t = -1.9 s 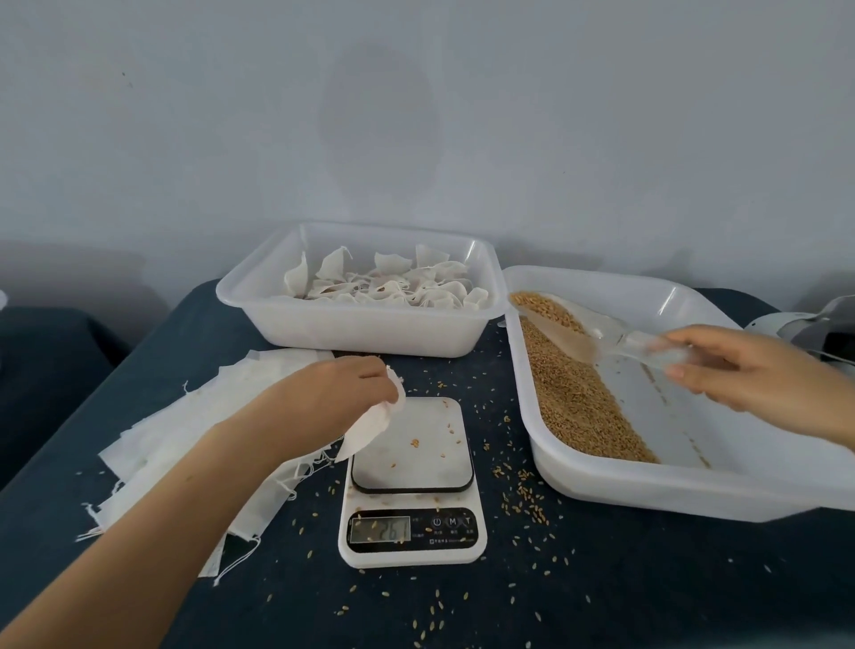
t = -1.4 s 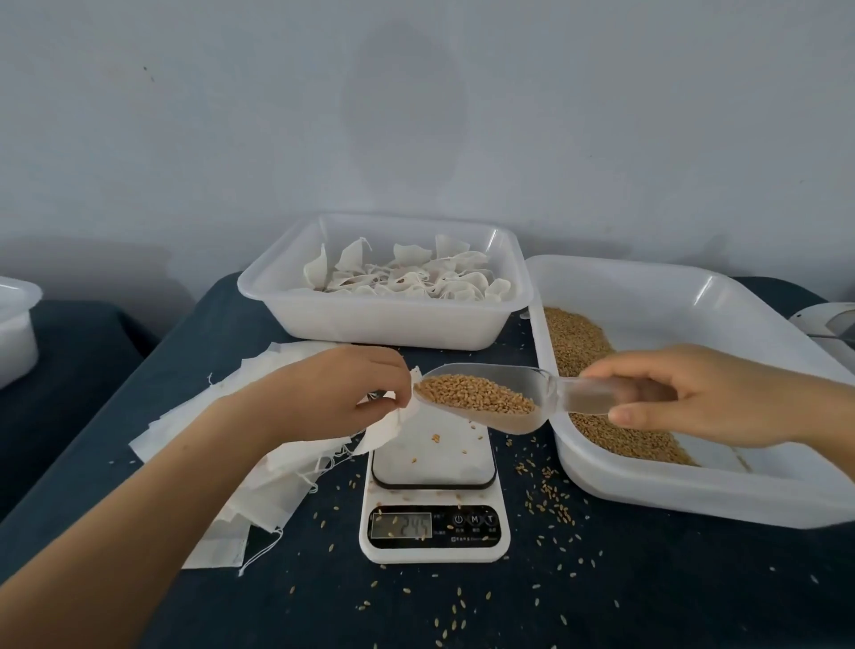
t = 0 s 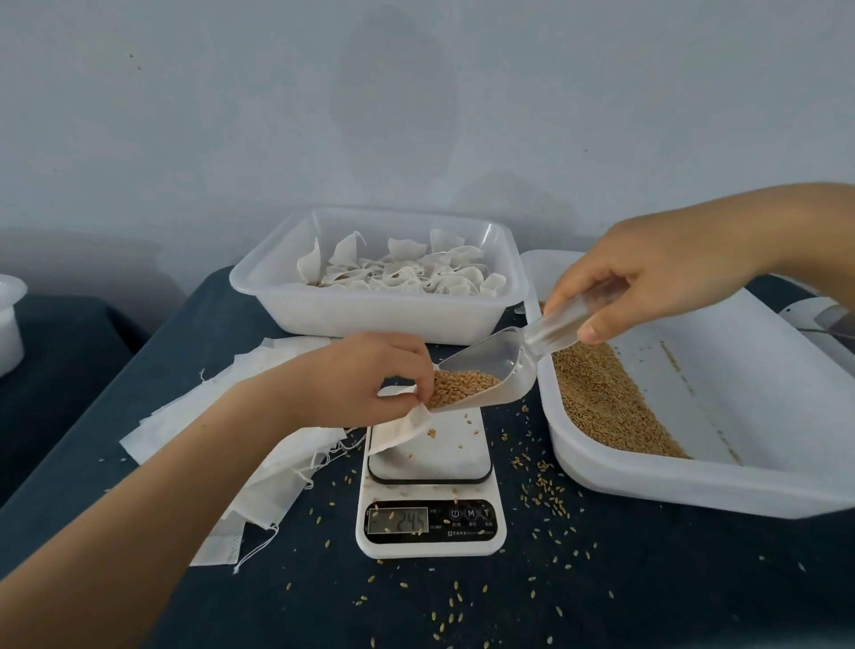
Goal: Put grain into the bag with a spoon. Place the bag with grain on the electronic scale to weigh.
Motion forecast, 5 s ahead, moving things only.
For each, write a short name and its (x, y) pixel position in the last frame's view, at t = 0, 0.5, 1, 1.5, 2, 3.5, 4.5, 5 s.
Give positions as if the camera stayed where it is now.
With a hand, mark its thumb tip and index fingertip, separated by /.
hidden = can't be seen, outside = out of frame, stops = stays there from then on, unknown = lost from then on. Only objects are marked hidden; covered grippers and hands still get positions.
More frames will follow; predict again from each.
clear plastic scoop: (508, 365) (509, 357) (496, 344) (479, 329) (569, 277) (605, 368) stops
white drawstring filter bag: (399, 426) (405, 427) (410, 420) (409, 417) (407, 407) (416, 436) (413, 376) (422, 357)
left hand: (414, 397)/(427, 407) (421, 399)/(432, 409) (422, 390)/(428, 399) (416, 382)/(422, 391) (401, 368)/(407, 378) (344, 418)/(347, 414) (335, 422)/(343, 428) (334, 423)/(342, 428)
right hand: (572, 339)/(536, 335) (564, 325)/(541, 326) (540, 308)/(512, 291) (510, 283)/(494, 265) (658, 268)/(644, 272) (458, 428)/(422, 401) (424, 334)/(417, 335) (435, 315)/(429, 325)

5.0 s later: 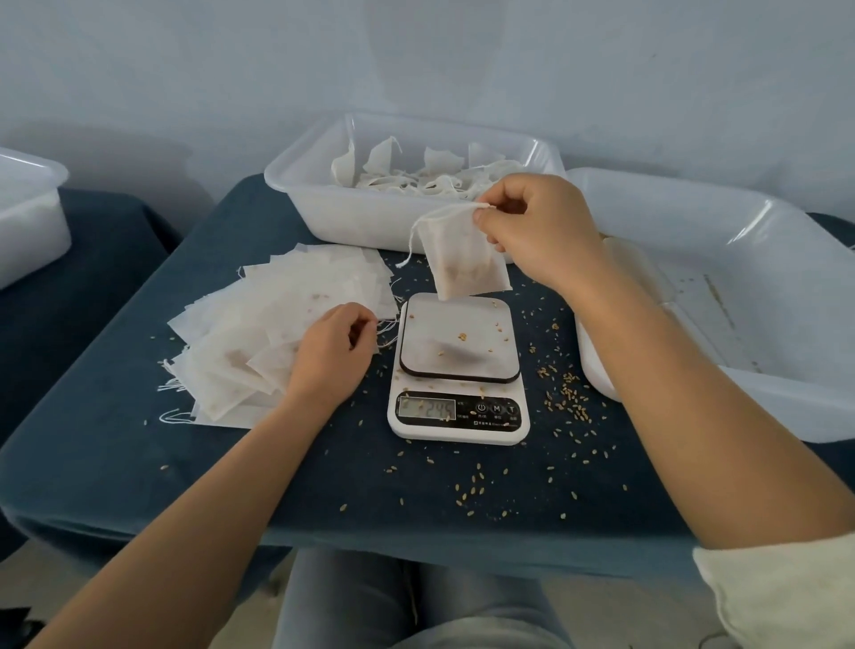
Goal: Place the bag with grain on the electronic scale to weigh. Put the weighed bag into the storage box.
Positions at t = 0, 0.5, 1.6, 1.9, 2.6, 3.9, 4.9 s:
white drawstring filter bag: (462, 252) (501, 181) (442, 159) stops
white drawstring filter bag: hidden hidden (330, 286) (308, 280) (281, 268) (460, 295) (486, 310)
left hand: (368, 321)/(375, 326) (366, 304)/(369, 292) (303, 277)/(296, 271) (269, 241)/(276, 247) (193, 219)/(198, 224) (474, 332)/(477, 266) (470, 298)/(462, 296)
right hand: (479, 208)/(474, 216) (507, 119)/(510, 135) (456, 163)/(459, 166) (413, 170)/(405, 148) (300, 253)/(300, 255) (459, 283)/(452, 285) (502, 291)/(496, 284)

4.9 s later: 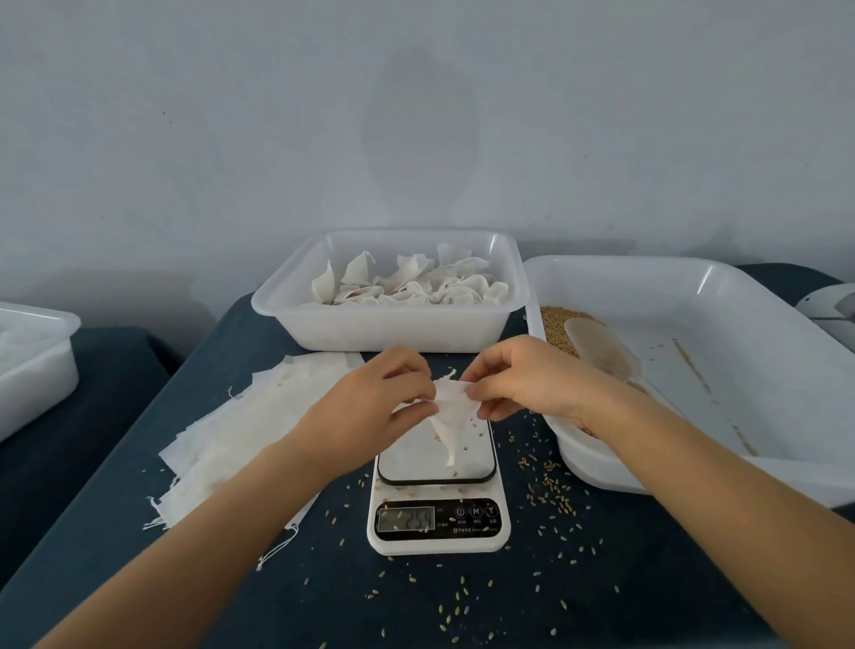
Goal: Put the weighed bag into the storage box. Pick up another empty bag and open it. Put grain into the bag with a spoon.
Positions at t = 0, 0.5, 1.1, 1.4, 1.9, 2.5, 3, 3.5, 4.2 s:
clear plastic scoop: (609, 356) (610, 363) (610, 365) (584, 361) (605, 341) (523, 345) (511, 381) (513, 382) (512, 371)
white drawstring filter bag: (450, 415) (458, 414) (452, 412) (444, 413) (422, 401) (387, 392) (404, 406) (407, 421) (408, 415)
left hand: (432, 406)/(424, 405) (444, 391)/(443, 391) (437, 392)/(437, 391) (427, 396)/(426, 398) (407, 381)/(408, 379) (377, 366)/(386, 368) (398, 374)/(407, 379) (419, 385)/(429, 389) (432, 382)/(443, 384)
right hand: (462, 395)/(455, 389) (634, 401)/(650, 397) (630, 355)/(658, 355) (599, 355)/(623, 374) (628, 343)/(657, 367) (574, 362)/(550, 337) (558, 389)/(531, 365) (555, 376)/(533, 364) (542, 358)/(526, 346)

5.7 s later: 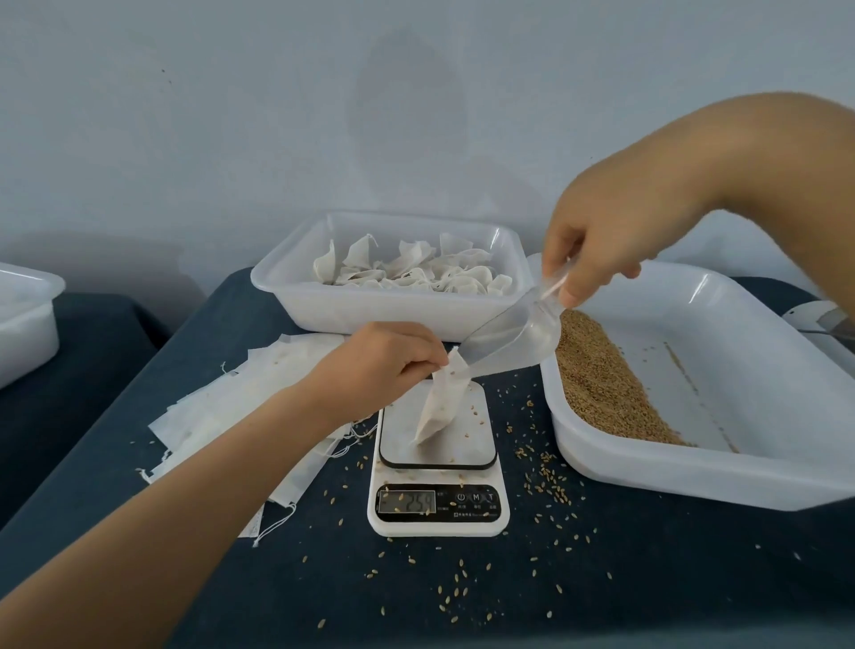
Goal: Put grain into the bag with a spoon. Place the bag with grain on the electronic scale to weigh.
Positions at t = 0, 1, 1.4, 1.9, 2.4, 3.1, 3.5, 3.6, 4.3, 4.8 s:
clear plastic scoop: (524, 332) (600, 373) stops
white drawstring filter bag: (442, 397) (438, 410) (410, 440) (399, 444) (414, 417) (427, 370) (429, 375) (435, 365) (440, 237) (434, 269)
left hand: (434, 363)/(444, 363) (426, 388)/(430, 395) (410, 389)/(418, 379) (335, 384)/(337, 372) (354, 411)/(361, 407) (352, 412)/(358, 410) (352, 412)/(359, 409) (354, 412)/(361, 406) (358, 407)/(326, 373) (338, 416)/(304, 406)
right hand: (551, 308)/(555, 294) (625, 385)/(646, 400) (495, 370)/(496, 368) (427, 475)/(404, 425) (420, 395)/(419, 396) (433, 347)/(435, 352) (431, 351)/(441, 361) (433, 339)/(439, 348) (449, 224)/(442, 218) (457, 271)/(438, 267)

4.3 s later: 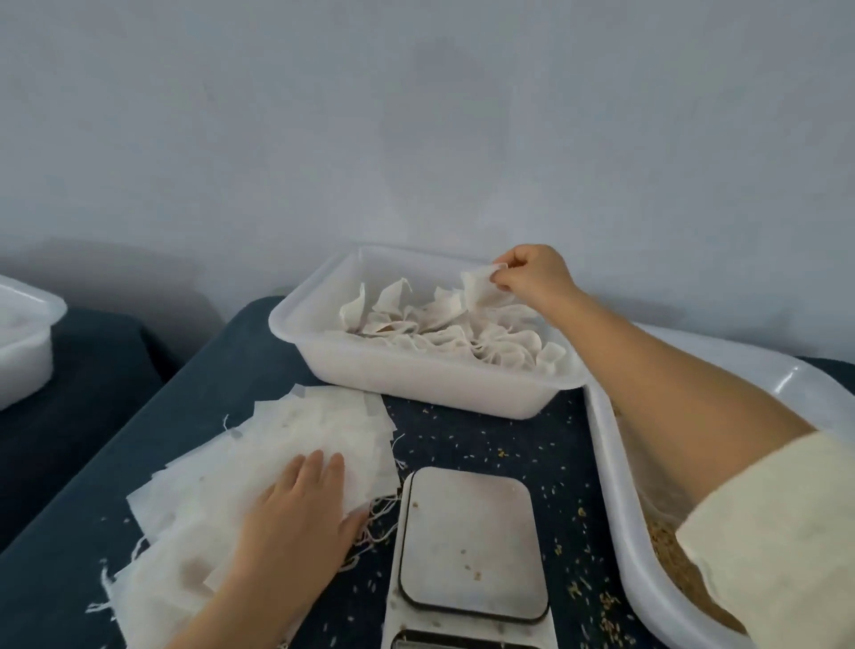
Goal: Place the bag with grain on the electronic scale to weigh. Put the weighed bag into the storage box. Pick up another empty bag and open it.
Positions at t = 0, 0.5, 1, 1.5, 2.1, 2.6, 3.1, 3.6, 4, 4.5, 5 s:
clear plastic scoop: (655, 475) (655, 475) (655, 475) (655, 475) (655, 475) (655, 475) (655, 475) (655, 475) (664, 476) (667, 498) (651, 478)
white drawstring filter bag: (486, 294) (475, 328) hidden hidden hidden hidden hidden hidden hidden hidden hidden
white drawstring filter bag: hidden (315, 460) (297, 490) (310, 513) (402, 525) (461, 550) (476, 583) (489, 553) (508, 555) (500, 542) (484, 504)
left hand: (375, 499)/(341, 446) (351, 520)/(311, 484) (322, 524)/(301, 521) (304, 433)/(306, 457) (416, 545)/(440, 553) (478, 579)/(482, 577) (492, 617)/(466, 590) (491, 541)/(488, 544) (508, 542)/(506, 551) (493, 526)/(501, 529) (468, 500)/(475, 496)
right hand: (498, 281)/(491, 273) (501, 331)/(479, 325) (451, 380)/(424, 372) (353, 514)/(357, 467) (419, 522)/(406, 513) (465, 582)/(448, 584) (497, 556)/(529, 577) (706, 502)/(751, 511) (692, 518)/(734, 530) (711, 510)/(739, 525) (650, 488)/(675, 457)

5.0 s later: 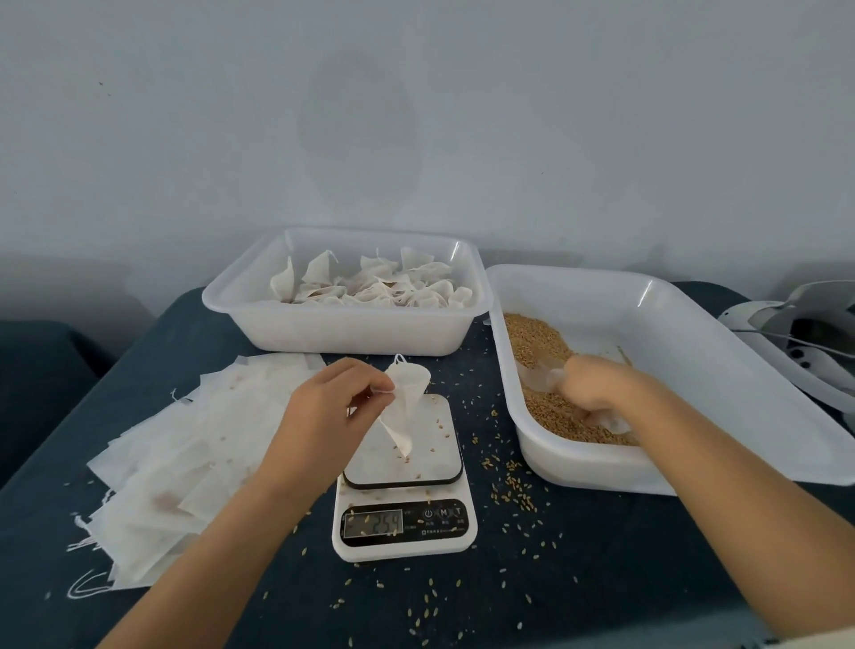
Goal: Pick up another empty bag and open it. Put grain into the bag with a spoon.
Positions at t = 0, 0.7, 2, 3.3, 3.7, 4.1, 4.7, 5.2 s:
clear plastic scoop: (545, 379) (513, 323) (457, 381) (463, 370) (462, 364) (461, 362) (477, 359) (575, 364)
white drawstring filter bag: (402, 401) (353, 388) (342, 438) (371, 440) (374, 438) (378, 436) (380, 422) (382, 394)
left hand: (386, 395)/(391, 391) (339, 365)/(348, 366) (366, 402)/(380, 401) (386, 403)/(398, 400) (386, 400)/(399, 396) (383, 399)/(395, 397) (372, 391)/(382, 389) (383, 353)/(380, 366)
right hand: (536, 379)/(558, 358) (550, 334)/(552, 342) (491, 368)/(480, 364) (492, 346)/(501, 340) (491, 344)/(498, 332) (490, 345)/(492, 334) (532, 359)/(529, 357) (611, 377)/(633, 391)

